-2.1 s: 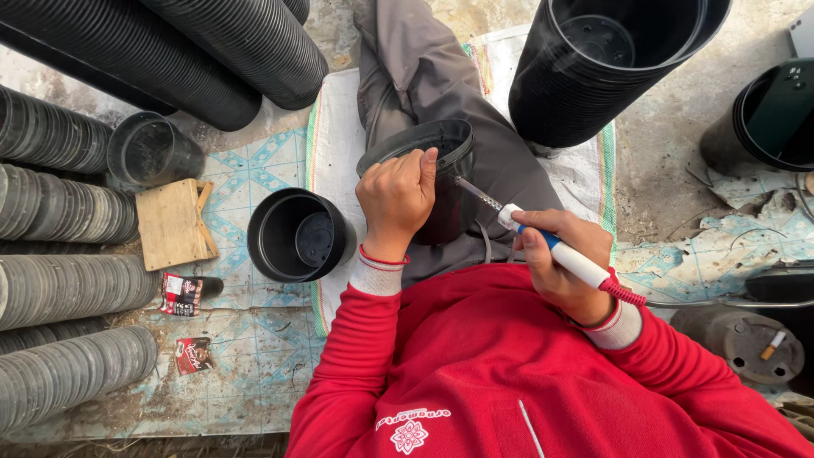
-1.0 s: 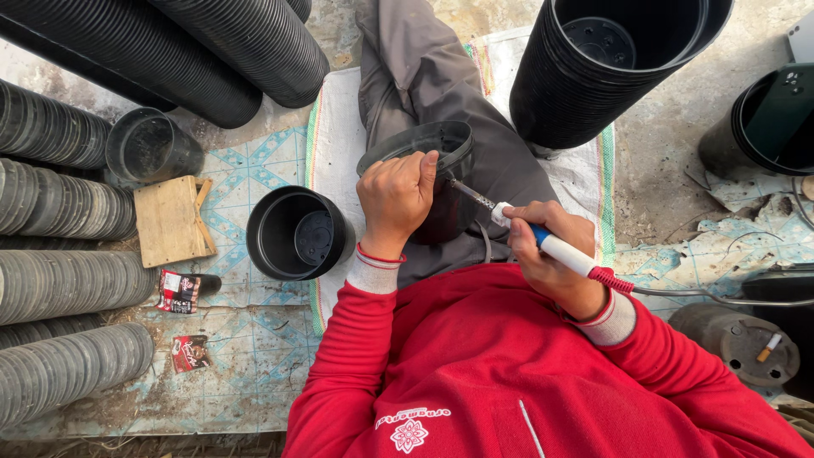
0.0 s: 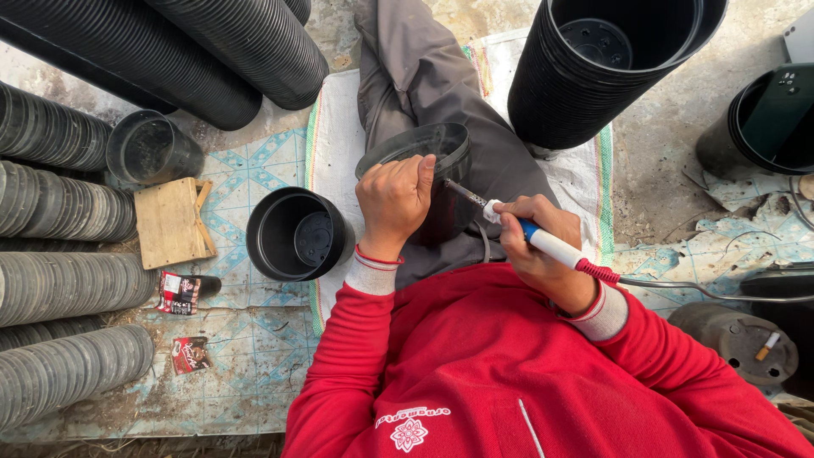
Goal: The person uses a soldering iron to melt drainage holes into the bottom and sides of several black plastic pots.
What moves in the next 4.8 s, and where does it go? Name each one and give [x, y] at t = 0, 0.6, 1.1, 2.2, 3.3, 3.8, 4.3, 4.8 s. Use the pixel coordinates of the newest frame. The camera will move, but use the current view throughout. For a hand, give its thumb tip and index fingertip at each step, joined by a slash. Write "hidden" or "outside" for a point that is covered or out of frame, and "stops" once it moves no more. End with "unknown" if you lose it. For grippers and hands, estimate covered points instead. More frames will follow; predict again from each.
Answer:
soldering iron with white and blue handle: [523, 228] [519, 222] [697, 221] [793, 246] [680, 206] [656, 154] [694, 238] [678, 241]
dusty grey-black plastic pot: [415, 153] [416, 153] [411, 180] outside [268, 240] [268, 236] [274, 235] [253, 233]
black plastic pot: [431, 191] [432, 192] [427, 189] [648, 8] [603, 30] stops
black plastic pot: [298, 234] [298, 234] [298, 234] [298, 234] [298, 234] [298, 234] [295, 235] [273, 229]
left hand: [431, 154]/[417, 184] [431, 153]/[416, 182] [414, 245]/[414, 217] [630, 64]/[611, 43] [317, 262]/[306, 252] [315, 258]/[310, 257] [312, 255]/[306, 253] [298, 258]/[288, 258]
right hand: [505, 213]/[513, 214] [502, 210]/[505, 207] [712, 211]/[678, 211] outside/[800, 238] [741, 226]/[686, 216] [733, 218]/[682, 234] [738, 237]/[696, 232] [712, 240]/[678, 231]

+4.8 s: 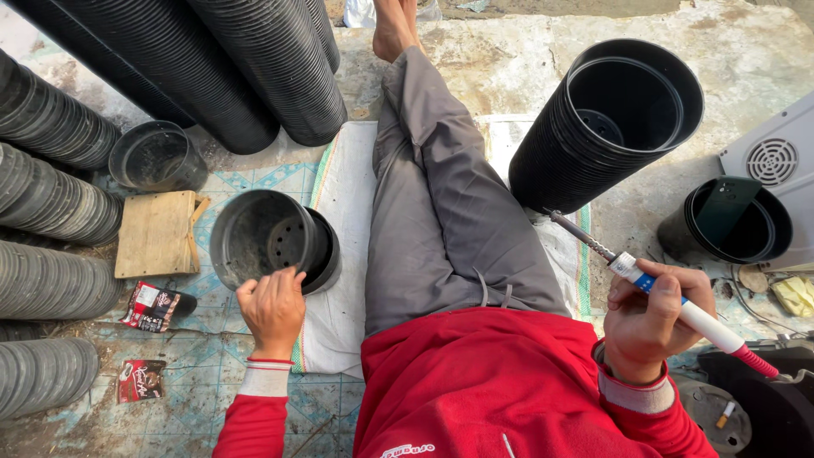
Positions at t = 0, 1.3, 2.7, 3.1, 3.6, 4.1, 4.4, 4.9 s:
soldering iron with white and blue handle: [646, 282] [569, 294] [540, 283] [536, 277] [532, 277] [583, 294] [586, 214] [550, 206]
dusty grey-black plastic pot: [265, 242] [443, 207] [445, 211] [443, 210] [443, 209] [447, 216] [468, 245] [478, 234]
black plastic pot: [273, 247] [444, 242] [444, 247] [443, 246] [443, 245] [446, 251] [462, 290] [476, 271]
left hand: [301, 272]/[292, 271] [453, 211]/[445, 215] [458, 220]/[457, 211] [457, 220]/[457, 214] [459, 223]/[457, 214] [452, 221]/[450, 224] [383, 218]/[419, 234] [486, 240]/[451, 258]
right hand: [672, 280]/[645, 276] [574, 284]/[561, 277] [522, 266]/[521, 264] [515, 262]/[516, 260] [511, 259]/[515, 260] [570, 271]/[563, 266] [585, 208]/[578, 193] [552, 196]/[545, 187]

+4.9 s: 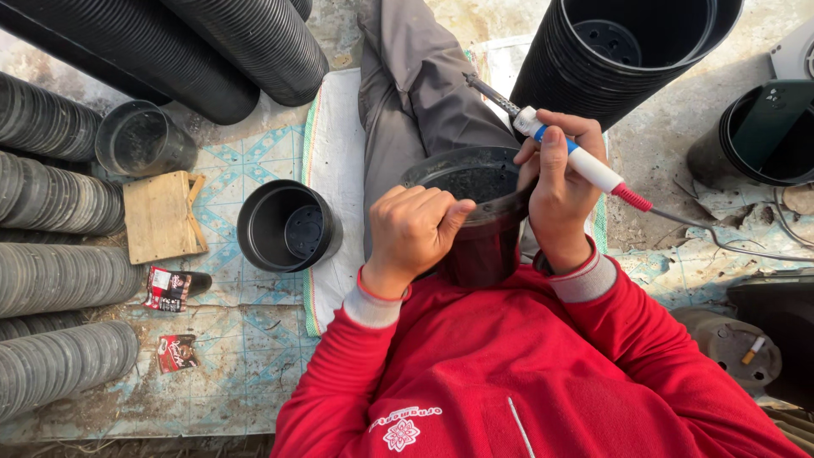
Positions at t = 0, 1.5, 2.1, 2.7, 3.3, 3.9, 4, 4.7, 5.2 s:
soldering iron with white and blue handle: [553, 141] [543, 234] [541, 227] [540, 222] [575, 213] [557, 128] [566, 119] [559, 115] [588, 182]
dusty grey-black plastic pot: [471, 186] [430, 158] [426, 159] [428, 156] [420, 151] [453, 174] [471, 176] [478, 158] [440, 127]
black plastic pot: [477, 223] [437, 193] [433, 196] [434, 195] [432, 188] [458, 201] [478, 211] [481, 197] [446, 164]
left hand: [478, 194]/[443, 217] [431, 155]/[409, 189] [437, 164]/[410, 195] [438, 166]/[410, 198] [430, 155]/[406, 190] [439, 208]/[419, 218] [430, 198]/[419, 214] [481, 148]/[462, 159] [430, 125]/[420, 144]
right hand: [555, 129]/[547, 118] [528, 222]/[522, 213] [520, 216]/[517, 209] [519, 209]/[518, 207] [560, 197]/[547, 192] [559, 110]/[541, 94] [578, 102]/[555, 90] [537, 90]/[525, 84] [580, 166]/[564, 162]

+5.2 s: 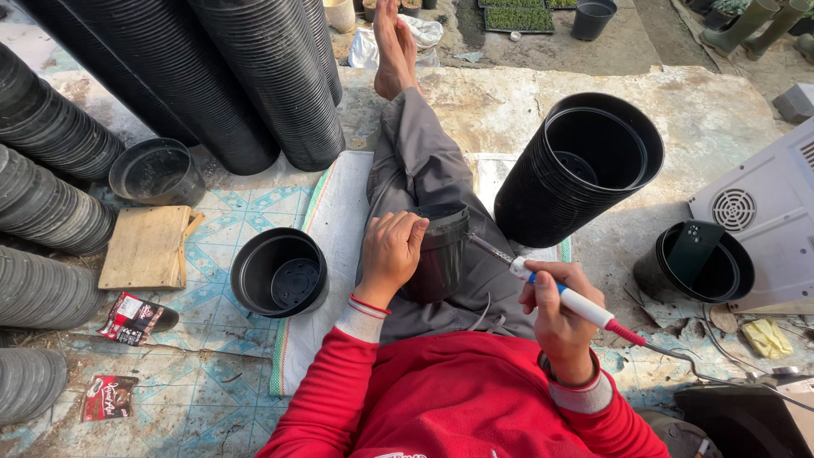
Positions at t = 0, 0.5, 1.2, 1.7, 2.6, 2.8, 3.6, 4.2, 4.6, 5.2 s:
soldering iron with white and blue handle: [549, 285] [536, 285] [536, 283] [537, 280] [546, 233] [535, 215] [531, 287] [511, 282] stops
dusty grey-black plastic pot: [435, 223] [436, 227] [435, 221] [428, 232] [432, 258] [452, 263] [431, 208] stops
black plastic pot: [435, 253] [440, 252] [439, 246] [433, 253] [432, 303] [453, 304] [434, 238] stops
left hand: [427, 219]/[415, 233] [433, 225]/[422, 218] [419, 220]/[416, 213] [409, 213]/[430, 218] [346, 222]/[368, 255] [361, 230]/[395, 254] [417, 209]/[414, 213] [428, 207]/[415, 222] [430, 207]/[415, 224] [435, 215]/[420, 230]
right hand: [544, 271]/[531, 266] [527, 270]/[518, 265] [526, 268]/[517, 263] [529, 267]/[520, 263] [549, 230]/[540, 210] [544, 208]/[531, 197] [522, 278]/[519, 270] [500, 275]/[501, 266] [499, 274]/[500, 265] [494, 272]/[496, 269]

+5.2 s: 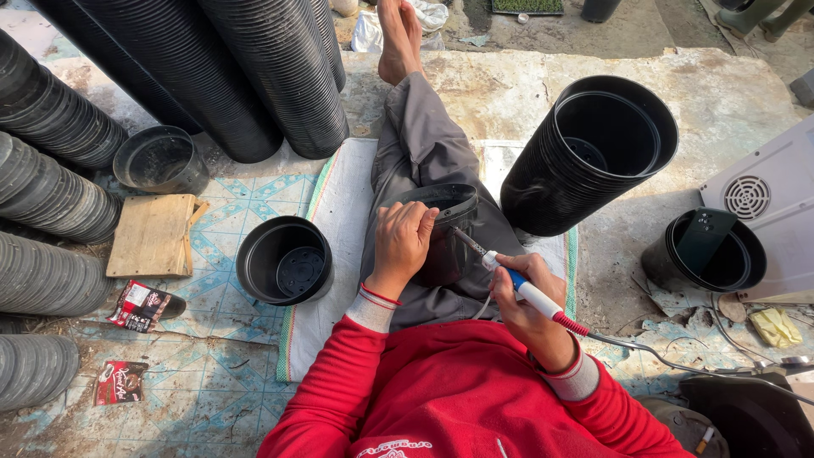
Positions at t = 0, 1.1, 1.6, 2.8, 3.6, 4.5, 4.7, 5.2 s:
soldering iron with white and blue handle: [514, 277] [511, 276] [584, 297] [740, 319] [667, 275] [620, 242] [623, 247] [648, 275]
dusty grey-black plastic pot: [439, 204] [435, 206] [421, 221] [627, 104] [273, 200] [263, 247] [266, 248] [277, 256]
black plastic pot: [613, 127] [613, 127] [613, 127] [622, 115] [592, 136] stops
black plastic pot: [440, 237] [438, 239] [423, 241] [628, 108] [592, 133] stops
left hand: [438, 208]/[423, 225] [438, 213]/[424, 229] [371, 211]/[379, 221] [589, 163]/[585, 160] [292, 239]/[270, 238] [297, 271]/[284, 272] [299, 276]/[287, 270] [312, 281]/[301, 279]
right hand: [498, 267]/[500, 263] [493, 265]/[497, 261] [579, 282]/[572, 271] [770, 327]/[736, 314] [721, 328]/[666, 326] [679, 322]/[645, 327] [687, 324]/[642, 327] [696, 319]/[646, 319]

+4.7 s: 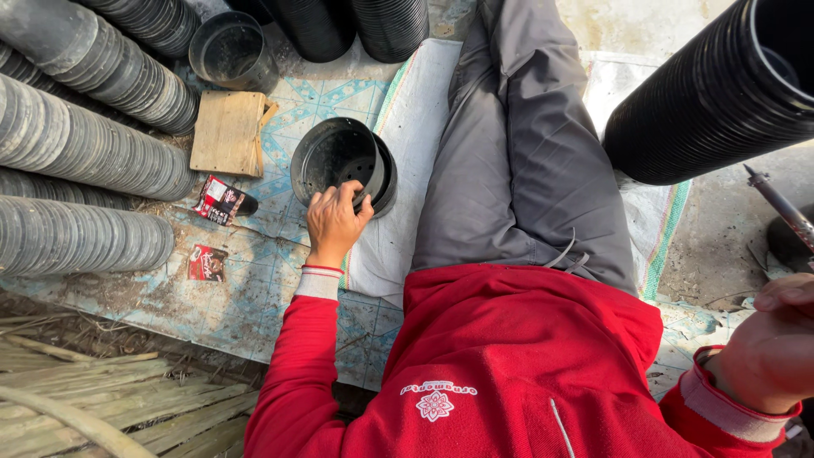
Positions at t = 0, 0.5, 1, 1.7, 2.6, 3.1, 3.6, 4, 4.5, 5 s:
soldering iron with white and blue handle: [783, 209] outside outside [799, 256] outside outside outside [680, 240] [698, 272] [658, 268]
dusty grey-black plastic pot: [336, 163] [347, 172] [348, 174] [343, 165] [334, 164] [325, 160] [327, 119] [537, 184] [540, 162] [537, 156]
black plastic pot: [361, 177] [361, 177] [361, 177] [361, 177] [345, 169] [338, 165] [384, 125] [596, 213] [585, 200] [585, 191]
left hand: [368, 196]/[356, 189] [381, 202]/[369, 199] [382, 202]/[369, 204] [370, 194]/[362, 192] [363, 198]/[360, 187] [353, 193]/[347, 192] [328, 151]/[322, 146] [512, 237]/[506, 205] [544, 196]/[546, 166] [536, 157]/[509, 171]
right hand: outside/[775, 310] outside/[787, 304] outside outside/[771, 315] outside outside outside [691, 265]/[707, 224] [715, 270]/[699, 249] [652, 251]/[641, 243]

